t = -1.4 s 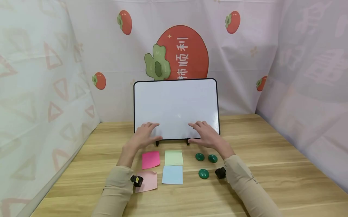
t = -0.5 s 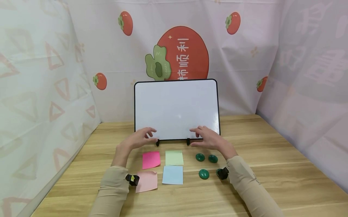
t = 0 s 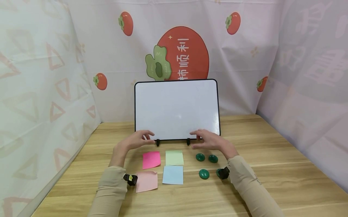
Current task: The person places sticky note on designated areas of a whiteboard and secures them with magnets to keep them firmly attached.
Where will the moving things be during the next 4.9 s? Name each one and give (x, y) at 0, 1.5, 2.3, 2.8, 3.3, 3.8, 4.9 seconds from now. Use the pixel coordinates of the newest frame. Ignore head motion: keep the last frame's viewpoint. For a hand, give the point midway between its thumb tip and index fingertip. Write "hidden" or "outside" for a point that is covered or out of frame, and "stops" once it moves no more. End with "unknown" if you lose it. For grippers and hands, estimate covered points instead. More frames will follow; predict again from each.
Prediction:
left hand: (154, 140) (144, 155) stops
right hand: (191, 141) (195, 149) (197, 152) (198, 155) (200, 158) stops

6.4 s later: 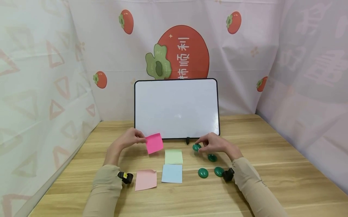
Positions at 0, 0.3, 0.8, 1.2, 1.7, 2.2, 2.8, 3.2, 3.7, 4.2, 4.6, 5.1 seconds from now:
hot pink sticky note: (154, 143) (155, 142) (155, 132) (154, 126) (152, 118) stops
round green magnet: (197, 148) (196, 147) (195, 147) (196, 147) (195, 148) (194, 146) (190, 143) (184, 138) (176, 130) (166, 122) (161, 118) (157, 113)
left hand: (145, 142) (146, 140) (146, 130) (145, 124) (144, 117) (145, 115) stops
right hand: (198, 149) (197, 149) (196, 149) (196, 149) (195, 149) (195, 148) (191, 145) (185, 139) (177, 132) (167, 125) (161, 120) (156, 115)

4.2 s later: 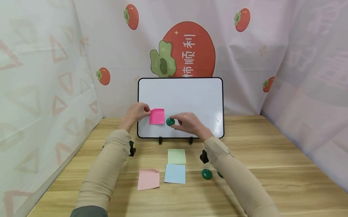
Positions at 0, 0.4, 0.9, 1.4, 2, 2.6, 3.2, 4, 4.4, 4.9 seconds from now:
round green magnet: (170, 122) (165, 117) (160, 112) (156, 109) stops
left hand: (150, 113) (150, 113) (150, 113) (150, 113) (150, 112) (150, 112) (151, 112) (149, 120) (148, 126) (145, 135)
right hand: (171, 124) (165, 119) (160, 114) (156, 109) (156, 109) (157, 109) (160, 111) (169, 119) (174, 124) (182, 131)

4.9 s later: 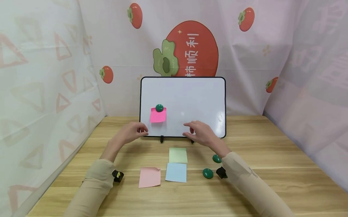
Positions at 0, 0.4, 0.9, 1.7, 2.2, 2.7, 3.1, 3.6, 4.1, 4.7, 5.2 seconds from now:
left hand: (147, 134) (145, 139) (147, 144) (148, 156) (145, 165) (144, 170) (143, 173) (143, 171) (144, 169) (147, 163) (147, 163)
right hand: (184, 131) (188, 135) (194, 142) (196, 149) (198, 154) (203, 158) (204, 163) (205, 169) (207, 173) stops

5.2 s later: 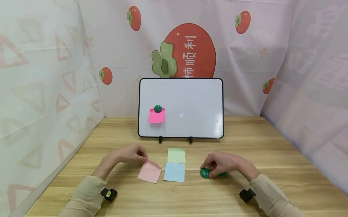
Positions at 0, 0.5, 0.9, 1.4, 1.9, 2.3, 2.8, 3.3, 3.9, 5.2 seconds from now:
pale pink sticky note: (150, 172) (154, 166) (156, 162) (161, 152) (168, 136) (171, 127) (174, 121) (177, 116) stops
round green magnet: (205, 173) (203, 171) (202, 169) (203, 170) (203, 171) (203, 171) (203, 171) (204, 171) (203, 171) (186, 134)
left hand: (146, 163) (147, 158) (150, 154) (154, 145) (160, 130) (164, 122) (168, 114) (171, 110) stops
right hand: (206, 174) (204, 172) (203, 170) (203, 171) (203, 171) (203, 172) (204, 172) (204, 172) (204, 172) (186, 136)

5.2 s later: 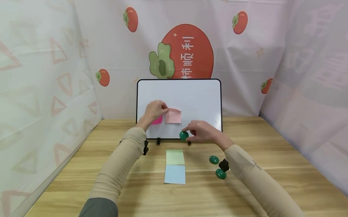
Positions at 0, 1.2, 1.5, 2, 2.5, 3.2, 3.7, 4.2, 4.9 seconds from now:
round green magnet: (184, 136) (174, 111) (175, 108) stops
left hand: (167, 110) (168, 110) (168, 109) (168, 109) (168, 109) (168, 109) (169, 113) (166, 120) (166, 130)
right hand: (184, 138) (174, 112) (175, 110) (173, 108) (173, 108) (176, 110) (180, 115) (186, 122) (191, 131)

